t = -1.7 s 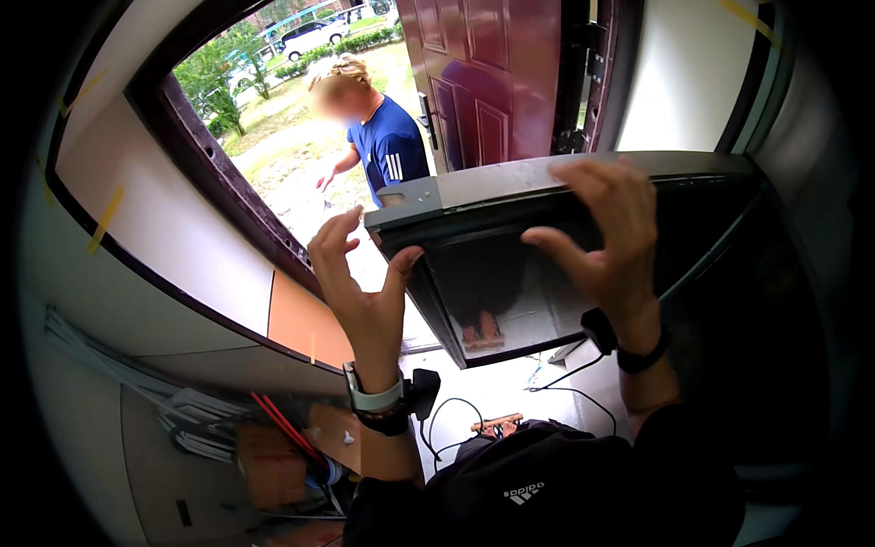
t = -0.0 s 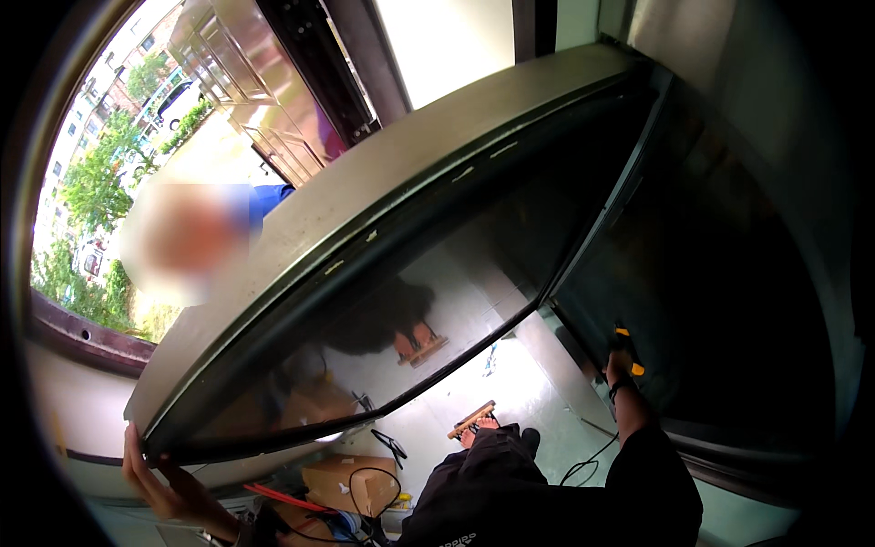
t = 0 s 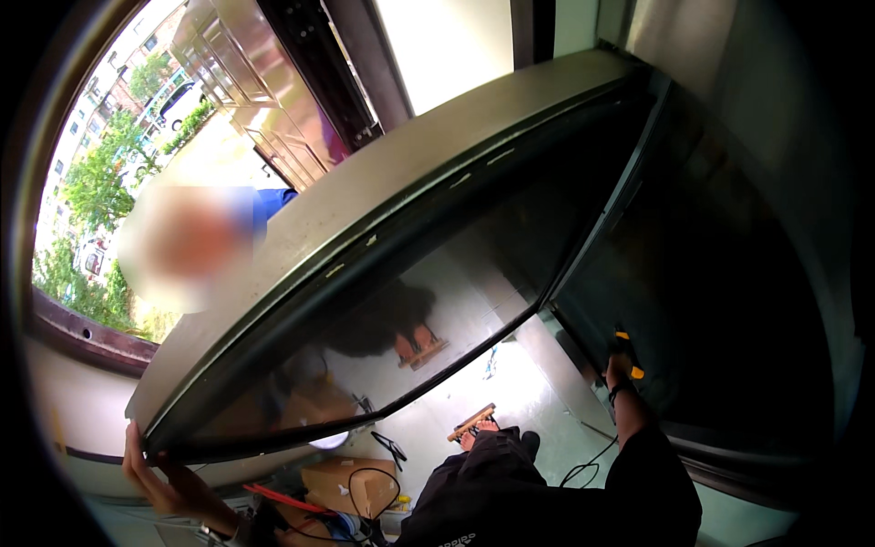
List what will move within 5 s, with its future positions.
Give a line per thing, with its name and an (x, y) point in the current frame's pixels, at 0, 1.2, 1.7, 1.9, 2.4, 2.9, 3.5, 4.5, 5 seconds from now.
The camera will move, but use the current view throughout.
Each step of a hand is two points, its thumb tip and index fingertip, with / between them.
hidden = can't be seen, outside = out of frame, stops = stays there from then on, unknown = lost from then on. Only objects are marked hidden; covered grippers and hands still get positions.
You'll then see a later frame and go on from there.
steel refrigerator door with black gasket: (417, 283) (354, 328) (330, 327) (310, 352) (309, 358) (318, 359) (321, 355) (254, 499) (235, 511)
left hand: (148, 442)/(126, 419) (293, 333)/(216, 285) (291, 311)/(220, 278) (294, 336)/(201, 292) (205, 404)/(149, 371) (195, 396)/(147, 374) (177, 442)/(161, 411) (253, 526)/(199, 484) (257, 529)/(200, 491)
right hand: (608, 365)/(614, 359) (599, 366)/(608, 352) (605, 356)/(609, 353) (607, 354)/(611, 353) (614, 351)/(618, 346) (605, 353)/(612, 344) (607, 343)/(615, 340) outside outside

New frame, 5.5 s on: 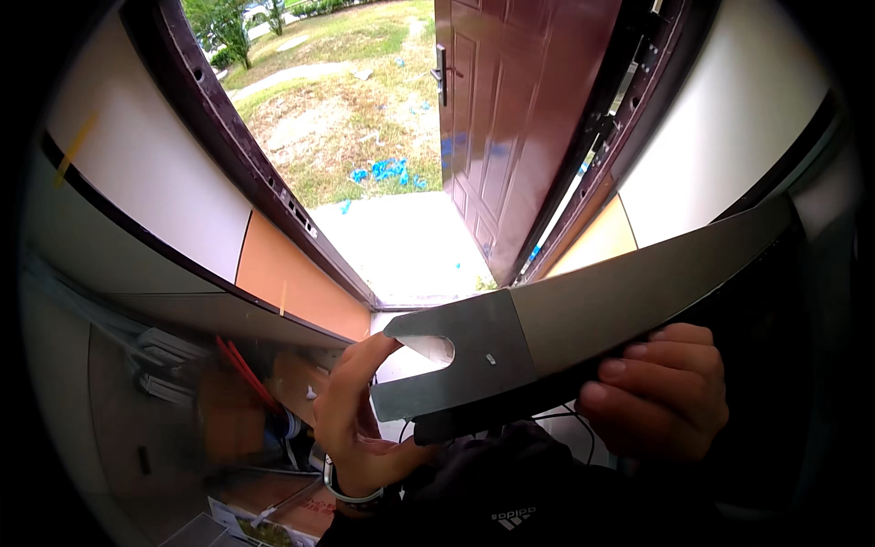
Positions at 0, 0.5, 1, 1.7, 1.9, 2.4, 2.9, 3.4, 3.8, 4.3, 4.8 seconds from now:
steel refrigerator door with black gasket: (588, 349) (587, 326) (583, 317) (587, 343) (586, 350) (578, 336) (578, 333) (576, 317) (592, 309) (605, 322) (592, 315)
left hand: (453, 408)/(384, 332) (442, 389)/(385, 308) (441, 376)/(386, 297) (453, 380)/(394, 298) (455, 381)/(391, 295) (468, 385)/(390, 322) (463, 382)/(395, 330) (466, 384)/(373, 307) (461, 353)/(372, 278) (443, 339)/(375, 286) (441, 330)/(367, 258)
right hand: (583, 397)/(581, 393) (567, 373)/(568, 360) (549, 349)/(540, 320) (608, 261)/(575, 224) (527, 415)/(525, 406) (490, 403)/(483, 394) (493, 402)/(483, 401) (474, 385)/(450, 358) (466, 337)/(419, 276) (458, 323)/(447, 280) (442, 328)/(438, 264)

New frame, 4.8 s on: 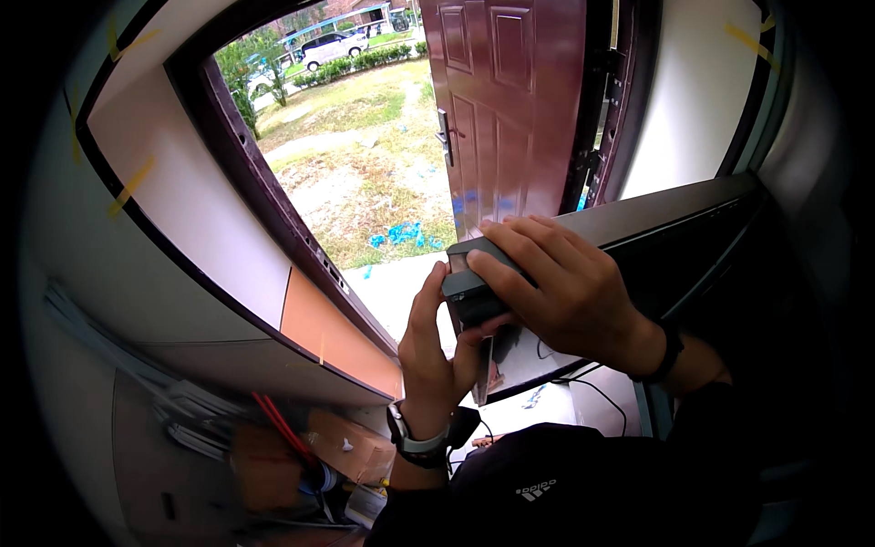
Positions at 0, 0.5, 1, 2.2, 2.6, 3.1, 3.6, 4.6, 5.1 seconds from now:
steel refrigerator door with black gasket: (588, 280) (588, 287) (585, 296) (579, 299) (550, 314) (539, 329) (548, 323) (577, 290) (586, 286)
left hand: (483, 319)/(428, 265) (498, 345)/(441, 260) (463, 337)/(440, 299) (492, 356)/(439, 277) (463, 331)/(510, 314) (468, 333)/(509, 317) (478, 340)/(513, 321) (507, 393)/(504, 319) (505, 333)/(449, 279)
right hand: (487, 304)/(481, 254) (494, 323)/(468, 299) (513, 331)/(500, 315) (492, 375)/(507, 354) (503, 366)/(520, 354) (515, 361)/(536, 359) (522, 370)/(537, 374) (537, 349)/(520, 340) (527, 324)/(512, 273)

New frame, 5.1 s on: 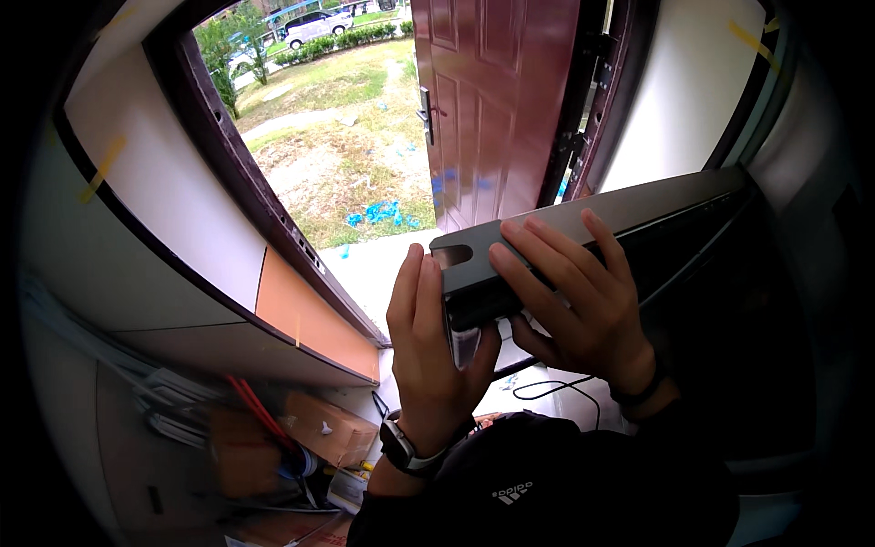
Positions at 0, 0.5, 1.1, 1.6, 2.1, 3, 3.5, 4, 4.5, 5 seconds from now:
steel refrigerator door with black gasket: (574, 271) (582, 263) (586, 251) (572, 237) (580, 238) (582, 225) (577, 223) (566, 237) (585, 272) (587, 290)
left hand: (486, 317)/(427, 259) (432, 259)/(403, 202) (421, 227)/(403, 184) (439, 225)/(382, 162) (429, 190)/(430, 160) (456, 194)/(447, 158) (411, 202)/(388, 165) (416, 269)/(395, 224) (448, 343)/(399, 268) (465, 378)/(401, 290)
right hand: (510, 309)/(495, 253) (470, 269)/(466, 189) (458, 224)/(467, 178) (514, 233)/(532, 170) (544, 201)/(572, 149) (540, 193)/(568, 150) (544, 222)/(556, 180) (546, 274)/(539, 249) (558, 313)/(559, 299) (560, 334)/(570, 317)

